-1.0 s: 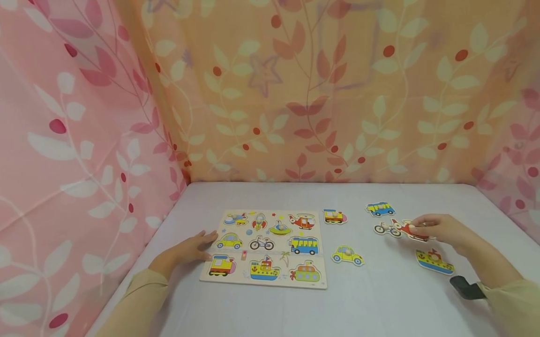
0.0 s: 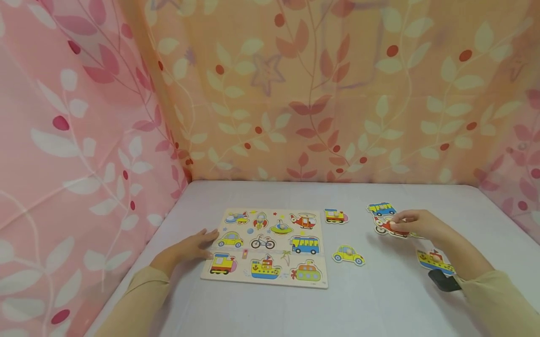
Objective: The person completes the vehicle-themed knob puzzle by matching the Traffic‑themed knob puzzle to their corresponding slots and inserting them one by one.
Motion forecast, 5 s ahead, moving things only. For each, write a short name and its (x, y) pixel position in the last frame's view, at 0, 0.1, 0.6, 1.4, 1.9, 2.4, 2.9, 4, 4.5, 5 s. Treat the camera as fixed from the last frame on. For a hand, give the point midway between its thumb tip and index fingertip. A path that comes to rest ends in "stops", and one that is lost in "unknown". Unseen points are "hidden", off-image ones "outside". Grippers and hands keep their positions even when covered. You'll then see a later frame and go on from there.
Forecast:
red helicopter puzzle piece: (393, 227) (391, 227) (382, 227) (364, 228) (350, 225) (341, 224) (332, 223) (308, 221) (304, 222) (304, 220)
right hand: (391, 224) (389, 224) (377, 225) (359, 228) (349, 226) (339, 223) (330, 222) (308, 220) (302, 220) (302, 221)

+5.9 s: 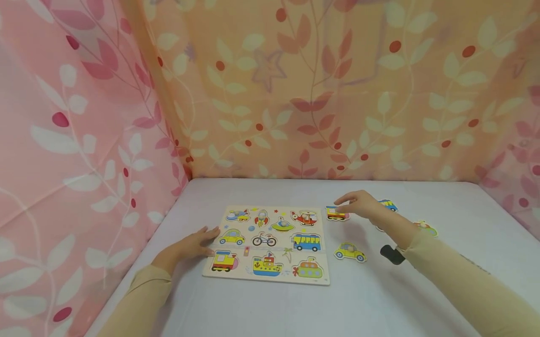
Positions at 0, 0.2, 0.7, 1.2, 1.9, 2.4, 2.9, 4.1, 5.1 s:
yellow car puzzle piece: (350, 253) (350, 253) (350, 253) (350, 253) (349, 253) (347, 245) (332, 241) (303, 239) (280, 240)
right hand: (335, 207) (341, 214) (349, 235) (351, 251) (349, 253) (346, 246) (331, 240) (301, 238) (279, 238)

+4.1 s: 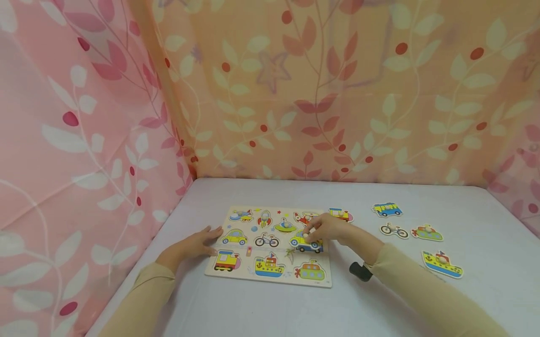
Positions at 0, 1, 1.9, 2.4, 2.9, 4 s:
yellow car puzzle piece: (305, 241) (282, 240) (262, 239) (252, 239) (245, 238) (234, 237)
right hand: (303, 239) (282, 239) (260, 239) (251, 239) (243, 237) (232, 236)

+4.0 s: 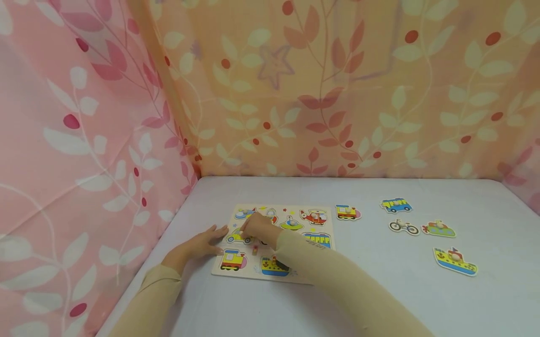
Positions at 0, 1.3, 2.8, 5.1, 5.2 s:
right hand: (238, 236) (257, 229) (369, 218) (401, 226) (399, 226)

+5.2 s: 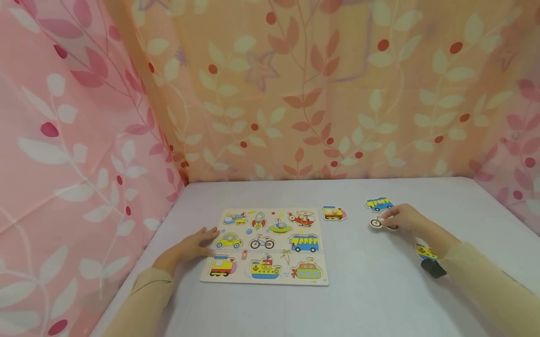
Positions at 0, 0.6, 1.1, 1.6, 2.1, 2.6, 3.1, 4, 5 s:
bicycle puzzle piece: (384, 223) (372, 224) (363, 225) (350, 229) (339, 230) (328, 231) (317, 233) (295, 239) (276, 240)
right hand: (383, 224) (370, 223) (360, 225) (349, 229) (337, 230) (325, 231) (313, 233) (291, 239) (272, 239)

